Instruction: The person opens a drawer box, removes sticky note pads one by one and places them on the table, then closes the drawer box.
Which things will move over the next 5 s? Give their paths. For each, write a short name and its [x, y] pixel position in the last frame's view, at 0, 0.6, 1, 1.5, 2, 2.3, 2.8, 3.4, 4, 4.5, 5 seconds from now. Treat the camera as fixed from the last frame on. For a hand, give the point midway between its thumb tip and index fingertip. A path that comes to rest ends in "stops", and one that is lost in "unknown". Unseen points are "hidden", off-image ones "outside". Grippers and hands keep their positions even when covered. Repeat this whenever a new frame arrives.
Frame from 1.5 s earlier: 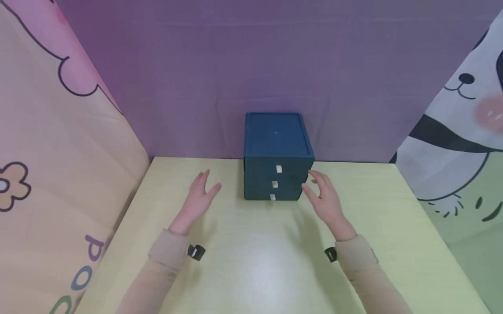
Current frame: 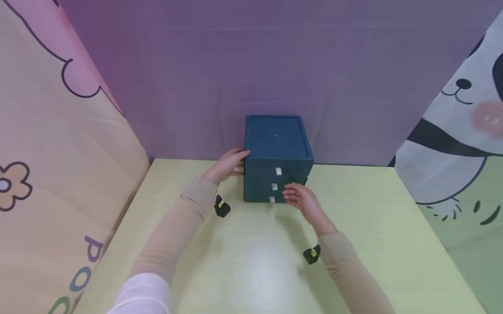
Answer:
right hand: [290, 185] [283, 178] [280, 171] [276, 171] [276, 172] [276, 172] [275, 172] [276, 173] stops

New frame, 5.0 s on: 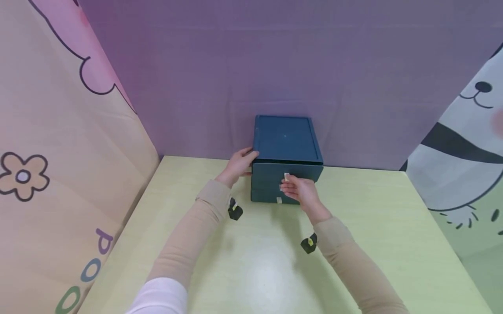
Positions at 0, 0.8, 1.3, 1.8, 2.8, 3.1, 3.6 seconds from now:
right hand: [285, 177] [284, 179] [285, 180] [285, 182] [286, 186] stops

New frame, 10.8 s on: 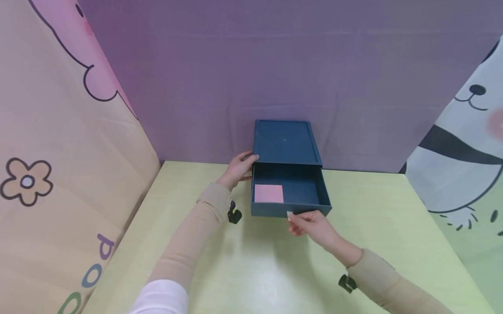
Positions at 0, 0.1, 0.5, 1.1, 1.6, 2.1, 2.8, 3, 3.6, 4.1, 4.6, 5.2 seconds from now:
right hand: [288, 221] [288, 221] [289, 223] [288, 226] [288, 228] [289, 228] [287, 242] [287, 242] [288, 217] [283, 188] [272, 168] [263, 180]

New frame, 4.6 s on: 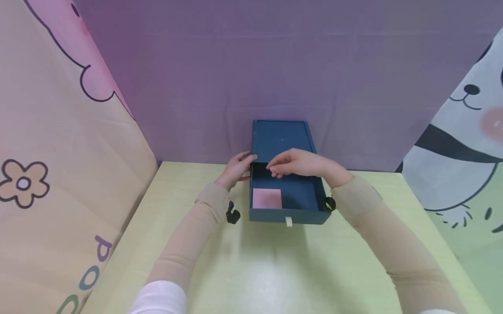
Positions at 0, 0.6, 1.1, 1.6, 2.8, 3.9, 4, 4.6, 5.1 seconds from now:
pink sticky note pad: [267, 199] [267, 199] [267, 199] [267, 199] [267, 198] [270, 195] [271, 194] [269, 191] [268, 183]
right hand: [271, 168] [261, 180] [262, 188] [272, 195] [278, 201] [275, 189] [275, 189] [277, 187] [279, 179]

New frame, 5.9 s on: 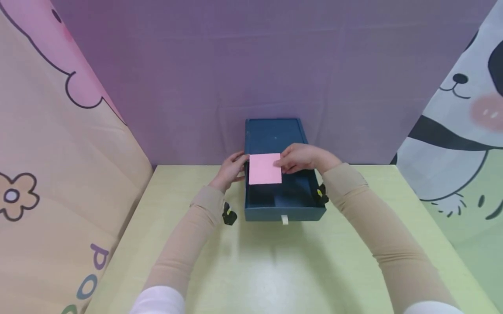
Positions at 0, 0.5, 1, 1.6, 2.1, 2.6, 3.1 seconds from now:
pink sticky note pad: [265, 169] [267, 164] [277, 162] [285, 167] [296, 160] [312, 163] [328, 162]
right hand: [278, 167] [280, 162] [289, 161] [296, 166] [305, 163] [324, 165] [339, 164]

